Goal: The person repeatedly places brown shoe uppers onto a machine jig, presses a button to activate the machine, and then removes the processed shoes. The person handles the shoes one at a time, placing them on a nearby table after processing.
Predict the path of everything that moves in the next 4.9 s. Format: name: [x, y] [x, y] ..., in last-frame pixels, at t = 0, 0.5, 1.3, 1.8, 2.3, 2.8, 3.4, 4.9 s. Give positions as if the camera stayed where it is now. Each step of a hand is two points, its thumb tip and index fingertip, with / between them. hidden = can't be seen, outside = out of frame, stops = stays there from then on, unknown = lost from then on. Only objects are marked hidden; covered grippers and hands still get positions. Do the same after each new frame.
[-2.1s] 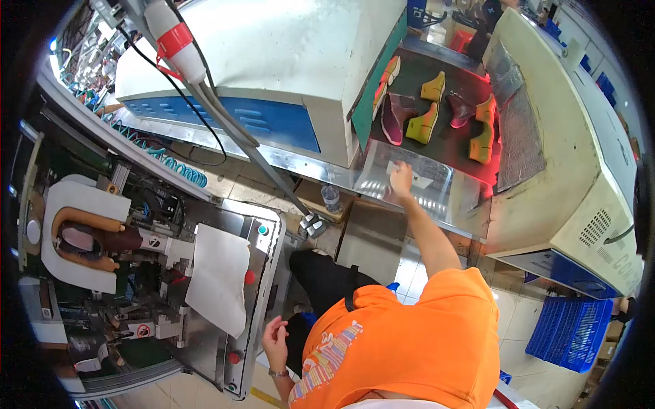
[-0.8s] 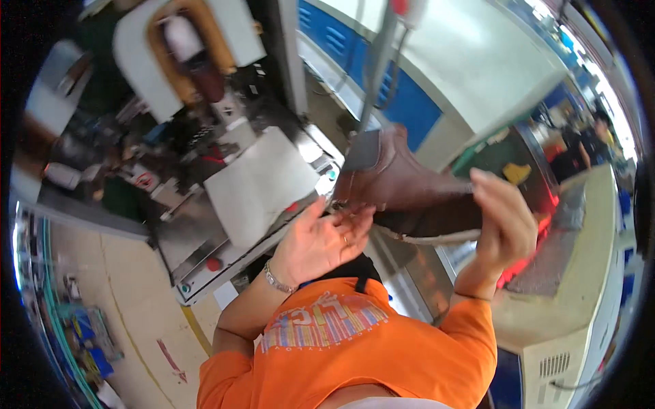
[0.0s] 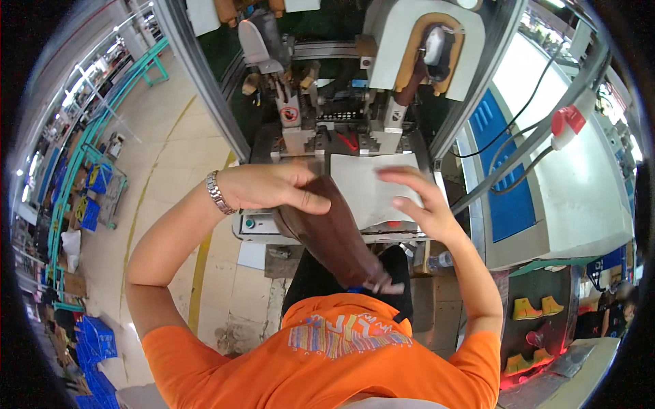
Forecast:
brown leather boot upper: [333, 233] [307, 304] [263, 219] [263, 59] [274, 54] [260, 46] [267, 44] [261, 57]
left hand: [329, 209]/[336, 214] [310, 295]/[309, 289] [242, 185]/[260, 167] [242, 41]/[247, 39] [251, 30]/[253, 29] [267, 86]/[256, 65] [275, 91]/[276, 76] [252, 231]/[235, 221]
right hand: [394, 199]/[387, 180] [341, 275]/[327, 273] [318, 163]/[311, 160] [294, 32]/[291, 31] [298, 25]/[301, 22] [312, 98]/[303, 97] [311, 96]/[301, 96] [394, 178]/[391, 175]

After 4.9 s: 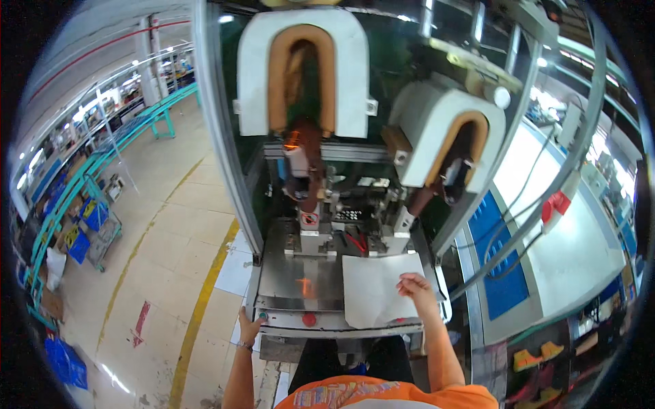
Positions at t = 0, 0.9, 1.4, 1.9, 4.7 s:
brown leather boot upper: [448, 174] [454, 196] [457, 304] [475, 376] [556, 334]
brown leather boot upper: hidden [533, 382] [533, 382] [533, 382] [429, 279]
left hand: [258, 318]/[241, 306] [392, 285]/[389, 258] [448, 329]/[445, 305] [433, 364]/[434, 369] [418, 312]/[411, 293]
right hand: [405, 281]/[401, 277] [476, 220]/[484, 200] [545, 318]/[580, 262] [472, 382]/[478, 366] [476, 287]/[461, 271]

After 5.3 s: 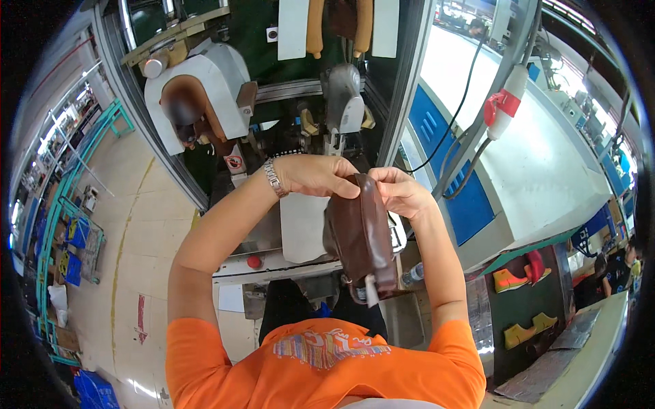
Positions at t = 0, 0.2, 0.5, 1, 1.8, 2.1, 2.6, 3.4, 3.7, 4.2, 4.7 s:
brown leather boot upper: [360, 237] [361, 233] [361, 135] [348, 119] [345, 103] [348, 103] [347, 105] [345, 96] stops
left hand: [356, 190]/[366, 199] [348, 205]/[356, 204] [322, 101]/[330, 95] [319, 91]/[316, 94] [360, 189]/[364, 149] [356, 188]/[365, 150] [352, 194]/[360, 158] [268, 223]/[271, 210] [209, 261]/[203, 253] [213, 264]/[208, 265] [218, 268]/[210, 268]
right hand: [385, 184]/[374, 185] [393, 186]/[388, 185] [390, 93]/[385, 92] [371, 82]/[366, 85] [358, 153]/[345, 151] [353, 150]/[342, 148] [347, 147]/[339, 144] [390, 240]/[407, 226] [400, 240]/[417, 228] [426, 227]/[412, 229] [410, 225]/[408, 231]

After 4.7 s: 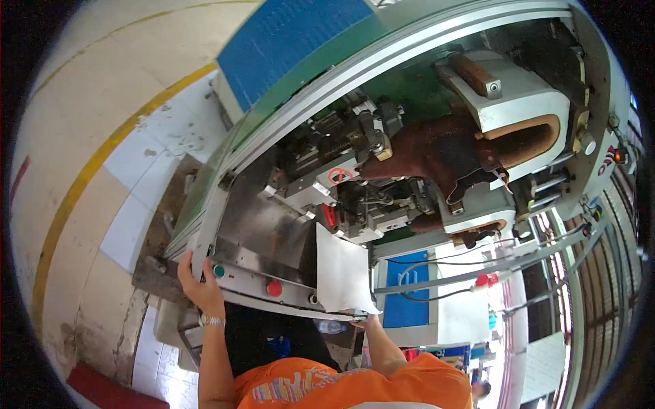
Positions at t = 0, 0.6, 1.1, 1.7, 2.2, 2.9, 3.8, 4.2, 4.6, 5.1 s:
brown leather boot upper: [440, 153] [440, 153] [440, 153] [449, 165] [419, 287] [386, 307] [400, 368] [397, 364] [383, 348] [398, 355]
brown leather boot upper: [401, 378] [401, 378] [401, 378] [401, 378] [401, 378] [401, 378] [401, 378] [401, 378] [394, 376] [396, 395]
left hand: [203, 261]/[189, 253] [201, 263]/[189, 253] [200, 254]/[185, 246] [248, 261]/[252, 249] [402, 330]/[404, 288] [387, 336]/[396, 314] [411, 347]/[405, 354] [411, 345]/[406, 353] [388, 323]/[386, 333] [402, 339]/[397, 337]
right hand: [369, 300]/[359, 301] [368, 300]/[359, 304] [402, 294]/[399, 305] [492, 168]/[497, 165] [480, 273]/[491, 268] [408, 354]/[433, 331] [401, 378]/[399, 366] [390, 377]/[391, 363] [386, 370]/[385, 371] [388, 398]/[394, 398]

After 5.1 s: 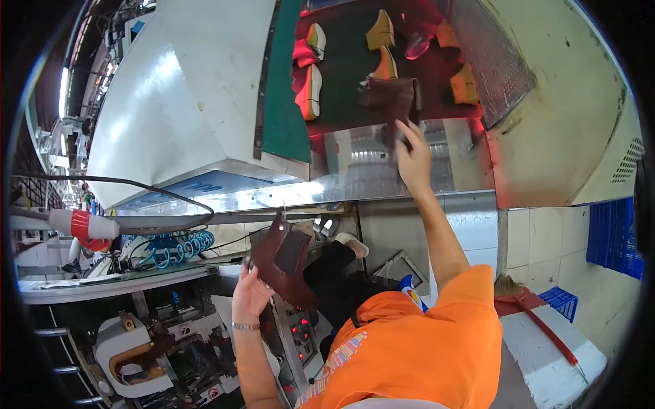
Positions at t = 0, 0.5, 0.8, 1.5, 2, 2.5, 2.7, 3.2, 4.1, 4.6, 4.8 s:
brown leather boot upper: [281, 261] [320, 194] [343, 137] [328, 57] stops
brown leather boot upper: [143, 360] [143, 360] [143, 360] [143, 360] [143, 360] [143, 360] [143, 360] [143, 360] [146, 358] [248, 319] [284, 295]
brown leather boot upper: [394, 100] [452, 137] [452, 137] [452, 137] [452, 137] [458, 136] [430, 129] [273, 310] [257, 383] [260, 378] [260, 378]
left hand: [255, 268]/[259, 251] [288, 193]/[291, 174] [263, 175]/[239, 149] [241, 142]/[210, 128] [244, 137]/[211, 120] [242, 147]/[209, 121] [260, 206]/[232, 183] [243, 351]/[244, 332] [250, 393]/[249, 399] [265, 341]/[242, 334] [270, 318]/[260, 300]
right hand: [400, 140]/[400, 122] [360, 226]/[347, 186] [350, 154]/[359, 124] [319, 97]/[325, 82] [352, 118]/[343, 109] [470, 130]/[468, 131] [446, 123]/[443, 116] [260, 294]/[250, 293] [130, 373]/[125, 379] [202, 387]/[173, 368] [286, 319]/[281, 296]

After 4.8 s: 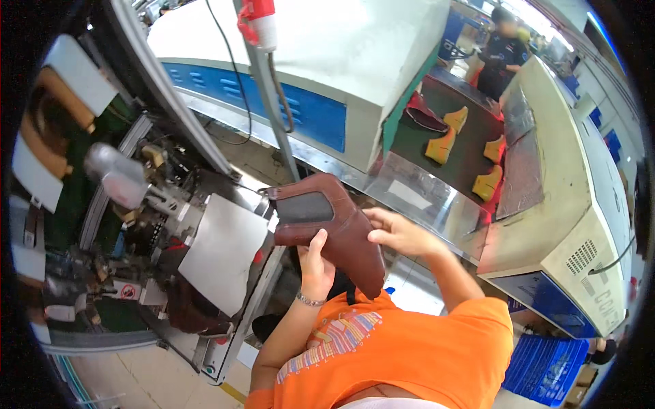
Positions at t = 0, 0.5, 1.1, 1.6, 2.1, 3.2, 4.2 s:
brown leather boot upper: [424, 112] [424, 112] [424, 112] [421, 112] [450, 98] [228, 314] [140, 182]
brown leather boot upper: [333, 227] [438, 130] [431, 96] stops
left hand: [324, 233]/[315, 216] [327, 237]/[320, 231] [361, 139]/[360, 108] [372, 124]/[380, 95] [416, 131]/[422, 140] [178, 303]/[181, 295] [138, 218]/[144, 218]
right hand: [366, 230]/[359, 216] [447, 112]/[451, 118] [425, 123]/[426, 124] [447, 107]/[433, 108] [494, 140]/[479, 111] [220, 230]/[225, 223] [181, 190]/[167, 204]

